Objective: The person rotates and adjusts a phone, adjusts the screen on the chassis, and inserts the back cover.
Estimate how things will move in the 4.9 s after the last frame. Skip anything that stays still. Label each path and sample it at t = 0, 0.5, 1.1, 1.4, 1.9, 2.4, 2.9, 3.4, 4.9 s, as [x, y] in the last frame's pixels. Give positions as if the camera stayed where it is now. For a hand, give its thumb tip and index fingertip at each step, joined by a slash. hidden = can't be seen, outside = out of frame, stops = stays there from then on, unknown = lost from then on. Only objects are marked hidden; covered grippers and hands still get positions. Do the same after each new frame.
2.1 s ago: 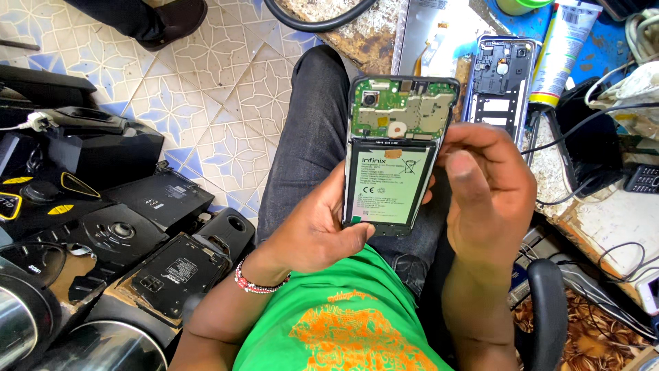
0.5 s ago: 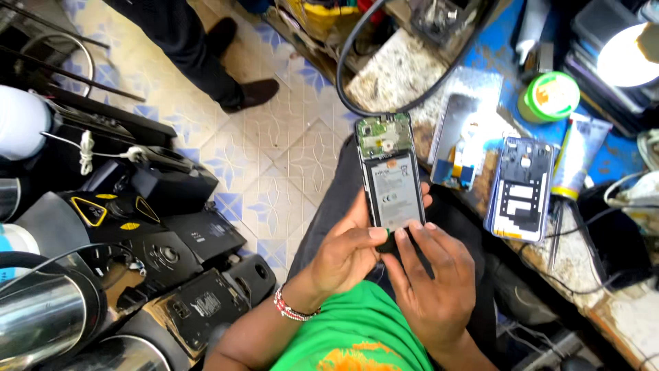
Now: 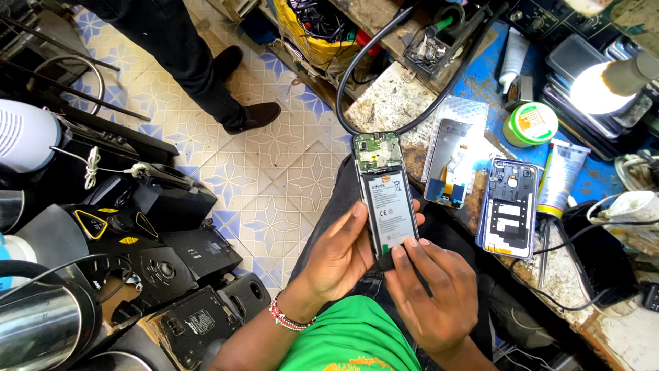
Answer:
black smartphone with open back: [387, 200] [380, 220] [380, 214] stops
left hand: [362, 206]/[401, 195] [387, 236]/[382, 194] [416, 262]/[389, 219] [419, 258]/[390, 212] [422, 261]/[394, 206] [423, 269]/[393, 214] [424, 265]/[392, 208] [423, 262]/[392, 207] [424, 263]/[392, 197]
right hand: [387, 267]/[395, 253] [400, 269]/[403, 252] [405, 269]/[408, 259] [407, 270]/[411, 261] [410, 274]/[414, 261] [413, 275]/[414, 268] [410, 274]/[417, 262] stops

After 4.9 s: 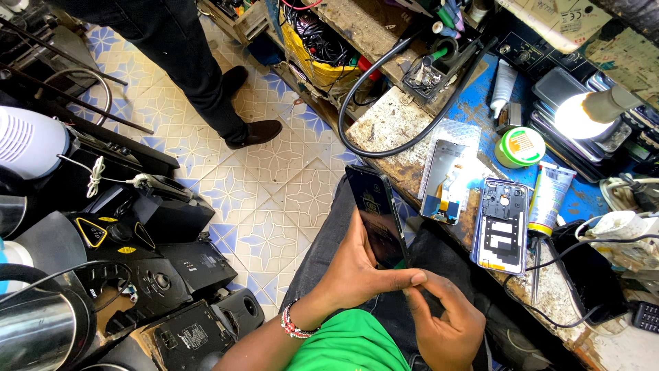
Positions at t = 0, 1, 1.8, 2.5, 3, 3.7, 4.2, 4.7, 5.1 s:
black smartphone with open back: [380, 224] [377, 224] [379, 228] [385, 228] [399, 224] [401, 226] [400, 224] [406, 224] [410, 225]
left hand: [422, 272]/[392, 211] [419, 272]/[389, 213] [416, 282]/[386, 236] [430, 287]/[387, 208] [412, 272]/[388, 233] [413, 268]/[389, 232] [403, 255]/[383, 191] [389, 250]/[382, 197] [385, 254]/[385, 200]

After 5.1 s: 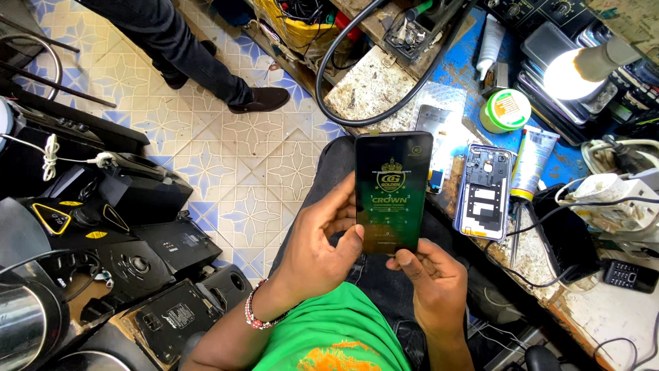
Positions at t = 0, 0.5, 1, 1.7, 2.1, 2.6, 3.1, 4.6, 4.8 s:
black smartphone with open back: [392, 194] [393, 194] [369, 210] [400, 191] [400, 190] [400, 193] [395, 198] [398, 194] [399, 195]
left hand: [365, 228]/[365, 169] [365, 225]/[364, 170] [337, 197]/[370, 165] [374, 238]/[381, 173] [371, 234]/[380, 173] [371, 234]/[380, 176] [370, 237]/[381, 175] stops
right hand: [401, 255]/[400, 244] [402, 256]/[399, 244] [385, 260]/[393, 246] [408, 249]/[406, 240] [420, 248]/[408, 243] [405, 248]/[402, 241] [395, 245]/[398, 242] stops

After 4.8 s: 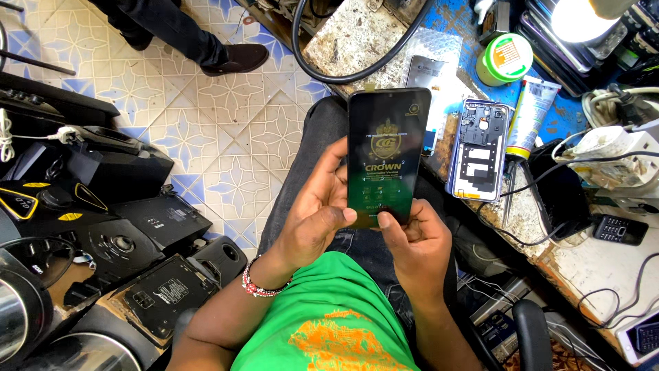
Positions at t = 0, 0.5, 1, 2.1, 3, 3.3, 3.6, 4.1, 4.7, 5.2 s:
black smartphone with open back: [386, 159] [374, 155] [378, 160] [386, 172] [367, 159] [369, 158] [366, 159] [363, 165] [357, 190] [359, 190]
left hand: [354, 212]/[362, 138] [357, 193]/[363, 135] [358, 177]/[365, 135] [345, 180]/[372, 147] [332, 170]/[349, 134] [312, 162]/[351, 137] [317, 144]/[402, 151] [319, 149]/[401, 155] [325, 167]/[403, 177] [327, 170]/[398, 186]
right hand: [384, 216]/[390, 220] [411, 219]/[375, 215] [405, 224]/[371, 228] [362, 244]/[380, 191] [398, 227]/[381, 201] [386, 229]/[376, 207] [381, 231]/[373, 205] [418, 229]/[423, 216] [397, 207]/[393, 211] [398, 206]/[392, 212]

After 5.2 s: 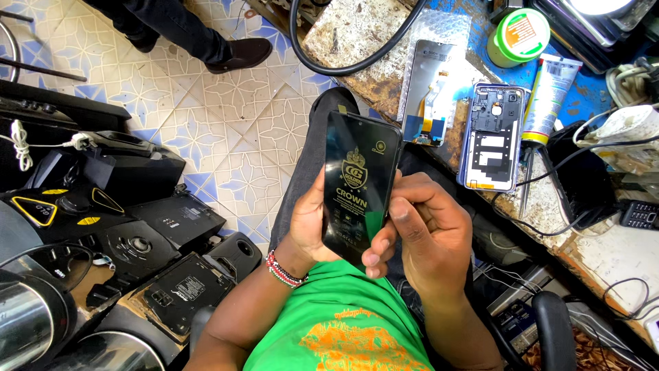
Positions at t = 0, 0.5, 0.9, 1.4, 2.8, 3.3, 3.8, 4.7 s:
black smartphone with open back: [358, 188] [362, 187] [364, 187] [366, 186] [333, 148] [336, 164] [322, 191] [277, 225]
left hand: [327, 167]/[401, 181] [333, 157]/[408, 192] [335, 164]/[408, 175] [335, 156]/[399, 212] [287, 148]/[374, 144] [257, 145]/[322, 120] [296, 154]/[292, 119] [217, 232]/[253, 159]
right hand: [398, 205]/[393, 210] [402, 197]/[398, 204] [403, 194]/[401, 206] [407, 194]/[401, 200] [379, 221]/[369, 205] [381, 225]/[371, 205] [360, 235]/[359, 212] [326, 291]/[324, 272]

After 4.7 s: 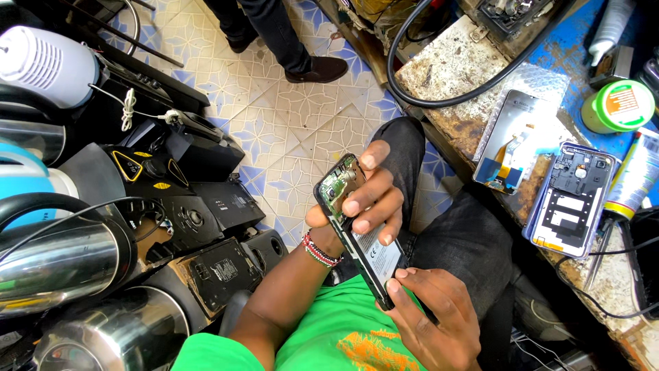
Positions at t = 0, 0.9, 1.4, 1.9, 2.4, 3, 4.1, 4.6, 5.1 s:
black smartphone with open back: [362, 231] [407, 210] [414, 202] [411, 207] [419, 226] [428, 234] [431, 230] stops
small dark phone part: hidden hidden hidden [441, 240] [567, 201] stops
left hand: [311, 224]/[363, 167] [409, 166]/[402, 148] [422, 153]/[417, 160] [412, 161]/[415, 161] [432, 189]/[425, 167] [447, 203]/[436, 179] [463, 205]/[442, 178] stops
right hand: [389, 306]/[393, 287] [453, 273]/[438, 261] [459, 256]/[431, 233] [443, 251]/[445, 235] [580, 204]/[595, 197] [460, 241]/[458, 233] [464, 236]/[461, 231] stops

